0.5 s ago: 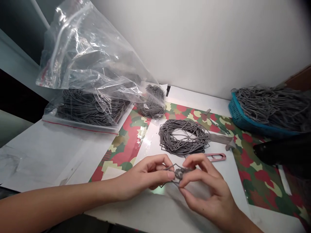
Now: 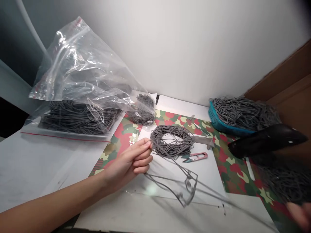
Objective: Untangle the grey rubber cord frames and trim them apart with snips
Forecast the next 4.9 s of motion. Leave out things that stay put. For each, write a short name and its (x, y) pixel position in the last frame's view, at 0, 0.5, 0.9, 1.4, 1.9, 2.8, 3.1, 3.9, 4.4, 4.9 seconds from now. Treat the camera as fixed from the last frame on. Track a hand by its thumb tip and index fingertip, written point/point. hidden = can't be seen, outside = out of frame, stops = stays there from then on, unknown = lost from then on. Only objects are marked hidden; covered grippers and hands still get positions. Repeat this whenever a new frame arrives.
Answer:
bunch of grey rubber cord frames: (175, 181) (156, 177) (158, 180) (156, 182) (162, 177) (164, 174) (163, 173) (162, 176) (164, 178) (162, 181)
left hand: (154, 144)/(145, 152) (158, 157)/(147, 167) (164, 172)/(156, 182) (169, 184)/(162, 192) (162, 166)/(155, 180) (155, 164)/(144, 175) (155, 158)/(141, 172) (158, 162)/(144, 175) (158, 170)/(146, 180) (160, 166)/(166, 170)

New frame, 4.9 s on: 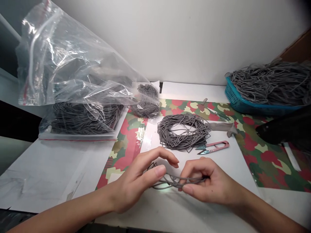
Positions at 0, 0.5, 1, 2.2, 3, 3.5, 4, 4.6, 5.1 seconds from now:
bunch of grey rubber cord frames: (174, 181) (179, 181) (180, 183) (172, 164) (167, 172) (168, 170) (173, 178) (170, 175) (165, 163)
left hand: (169, 166)/(177, 167) (173, 175)/(168, 188) (174, 179)/(167, 190) (148, 136)/(136, 154) (180, 178)/(171, 199) (144, 141)/(129, 151) (166, 167)/(173, 148) (164, 152)/(152, 167) (139, 132)/(128, 143)
right hand: (181, 192)/(185, 192) (185, 186)/(190, 185) (188, 184)/(187, 188) (188, 175)/(183, 182) (183, 196)/(180, 201) (189, 194)/(188, 197) (189, 204)/(185, 207) (184, 185)/(183, 195) (186, 179)/(186, 193)

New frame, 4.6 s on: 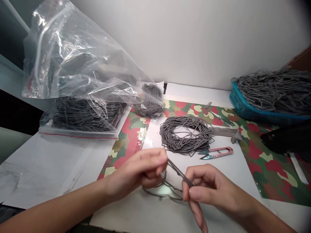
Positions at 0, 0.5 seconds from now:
bunch of grey rubber cord frames: (173, 180) (167, 166)
left hand: (169, 155)/(154, 170) (142, 132)/(130, 143)
right hand: (187, 191)/(186, 202) (189, 186)/(189, 200)

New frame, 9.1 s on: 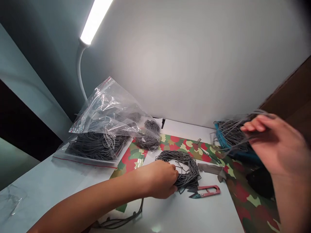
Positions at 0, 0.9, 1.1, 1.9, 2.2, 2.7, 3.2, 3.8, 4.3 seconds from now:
bunch of grey rubber cord frames: (236, 135) (179, 206) (178, 210) (174, 221) (172, 220) (171, 217) (171, 214) (172, 218) (178, 209)
left hand: (176, 188)/(170, 183) (171, 182)/(174, 213) (169, 195)/(170, 212) (169, 224)/outside (169, 219)/(162, 231) (168, 205)/(165, 221) (165, 211)/(169, 216) (166, 227)/(168, 219) (168, 208)/(163, 218)
right hand: (252, 118)/(259, 123) (187, 205)/(185, 204) (188, 200)/(189, 206) outside/(180, 229) outside/(180, 231) (177, 227)/(180, 227) (177, 213)/(177, 213) (170, 226)/(179, 232) (189, 205)/(193, 216)

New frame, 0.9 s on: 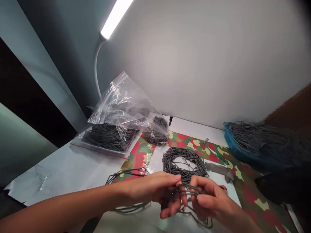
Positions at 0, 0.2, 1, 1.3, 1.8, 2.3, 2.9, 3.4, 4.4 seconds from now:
bunch of grey rubber cord frames: (190, 199) (188, 203) (183, 213) (182, 212) (180, 209) (181, 206) (181, 210) (188, 202) (198, 200)
left hand: (184, 176)/(185, 205) (181, 188)/(180, 204) (180, 214)/(173, 222) (180, 210)/(172, 220) (179, 197)/(175, 212) (175, 202)/(179, 208) (176, 217)/(178, 210) (179, 200)/(173, 209) (178, 196)/(168, 221)
right hand: (199, 199)/(194, 198) (199, 194)/(198, 201) (205, 227)/(188, 221) (188, 231)/(188, 223) (186, 218)/(188, 219) (187, 206)/(185, 206) (179, 216)/(186, 224) (200, 200)/(202, 210) (225, 195)/(229, 216)

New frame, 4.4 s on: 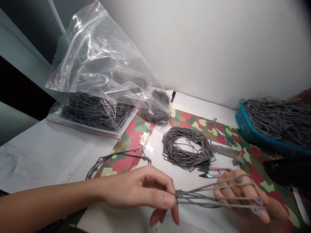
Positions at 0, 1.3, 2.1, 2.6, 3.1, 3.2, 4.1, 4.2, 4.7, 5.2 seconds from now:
bunch of grey rubber cord frames: (209, 195) (181, 195) (182, 195) (185, 194) (180, 202) (180, 202) (179, 203) (179, 203) (175, 201) (176, 201)
left hand: (184, 199)/(168, 224) (174, 202)/(174, 198) (182, 196)/(174, 196) (183, 196)/(174, 197) (184, 194)/(174, 197) (184, 196)/(174, 197) (179, 200)/(174, 201) (179, 201)/(174, 202) (179, 196)/(173, 197) (181, 191)/(173, 195)
right hand: (249, 192)/(241, 208) (189, 200)/(191, 205) (183, 195)/(186, 200) (185, 204)/(184, 190) (185, 193)/(182, 197) (186, 193)/(182, 198) (186, 202)/(186, 201) (185, 202)/(184, 202) (179, 198)/(180, 200) (181, 186)/(182, 191)

